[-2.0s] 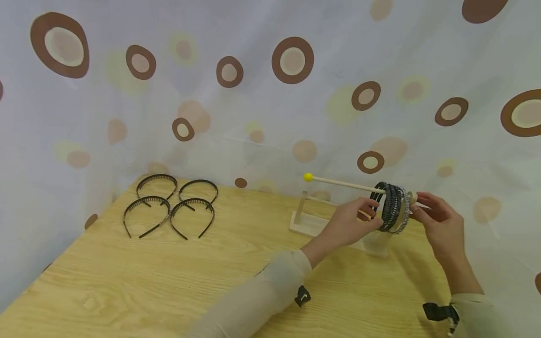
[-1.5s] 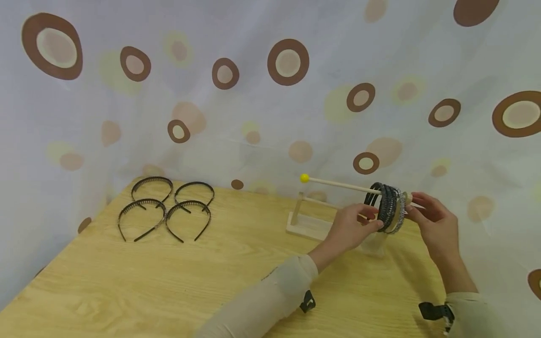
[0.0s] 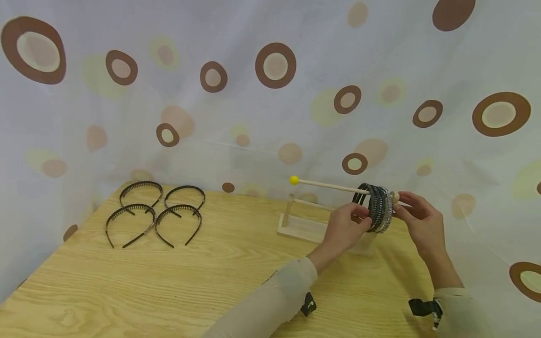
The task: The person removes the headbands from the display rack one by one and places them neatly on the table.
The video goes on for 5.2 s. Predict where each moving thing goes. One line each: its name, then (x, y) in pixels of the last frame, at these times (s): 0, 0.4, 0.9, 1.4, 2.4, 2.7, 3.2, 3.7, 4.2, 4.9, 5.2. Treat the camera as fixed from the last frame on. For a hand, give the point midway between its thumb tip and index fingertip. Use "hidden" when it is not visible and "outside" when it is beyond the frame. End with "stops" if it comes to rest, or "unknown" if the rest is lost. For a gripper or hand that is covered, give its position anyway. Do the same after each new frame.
black toothed headband: (363, 202) (362, 200) (357, 190) (338, 182) (263, 166) (241, 166) (230, 188) (224, 201) (232, 208) stops
left hand: (372, 215) (366, 209) (353, 197) (329, 180) (251, 157) (231, 158) (223, 175) (217, 188) (222, 190) (299, 201) (344, 212)

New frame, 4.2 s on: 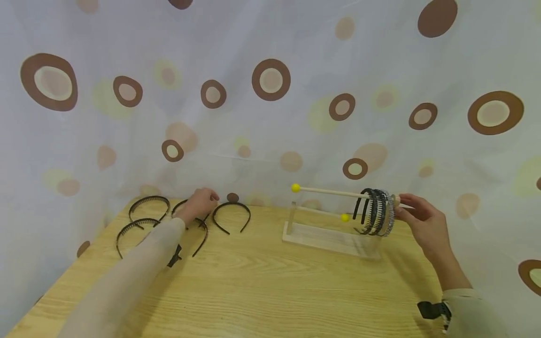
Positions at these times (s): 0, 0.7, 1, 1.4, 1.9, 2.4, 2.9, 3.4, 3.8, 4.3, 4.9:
black toothed headband: (364, 210) (364, 210) (364, 210) (368, 208) (367, 206) (366, 206) (366, 201) (355, 185) (341, 171) (312, 169) (280, 172)
left hand: (226, 199) (301, 207) (345, 217) (375, 211) (378, 212) (377, 215) (375, 210) (362, 189) (344, 177) (313, 173) (276, 176)

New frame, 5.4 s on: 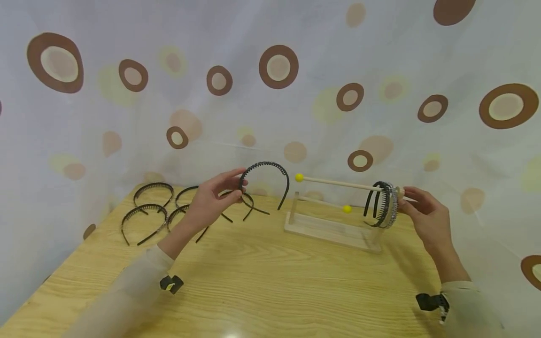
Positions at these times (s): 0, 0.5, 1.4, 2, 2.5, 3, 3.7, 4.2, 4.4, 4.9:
black toothed headband: (265, 187) (243, 220) (233, 225) stops
black toothed headband: (377, 204) (377, 204) (377, 204) (377, 204) (377, 204) (377, 204) (378, 201) (375, 199) (377, 198) (377, 184)
left hand: (251, 181) (237, 202) (226, 211) (227, 207) (264, 202) (345, 215) (386, 207) (386, 209) (386, 208) (383, 198)

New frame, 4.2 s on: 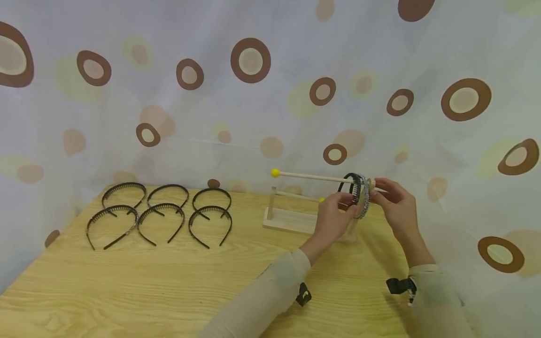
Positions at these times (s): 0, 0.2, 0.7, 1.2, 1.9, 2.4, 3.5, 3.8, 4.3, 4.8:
black toothed headband: (350, 192) (352, 190) (352, 177) (347, 162) (324, 160) (289, 157) (238, 182) (244, 195) (248, 202) (248, 203)
left hand: (359, 200) (358, 200) (355, 190) (348, 176) (315, 165) (272, 150) (231, 169) (238, 180) (241, 188) (243, 187)
right hand: (375, 185) (375, 185) (375, 185) (374, 186) (375, 186) (374, 186) (397, 186) stops

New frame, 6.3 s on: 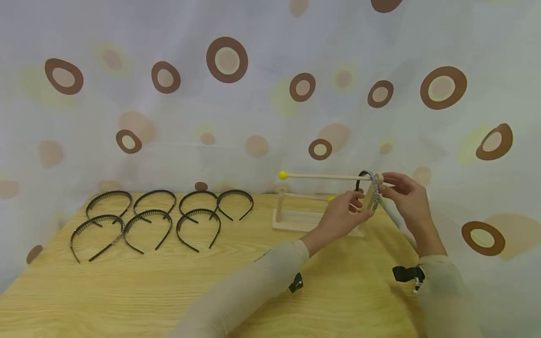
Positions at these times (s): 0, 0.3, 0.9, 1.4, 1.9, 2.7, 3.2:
silver-decorated headband: (369, 192) (370, 190) (369, 188) (370, 184) (370, 166) (332, 141) (268, 158)
left hand: (370, 202) (378, 197) (378, 202) (375, 193) (368, 177) (318, 144) (255, 156)

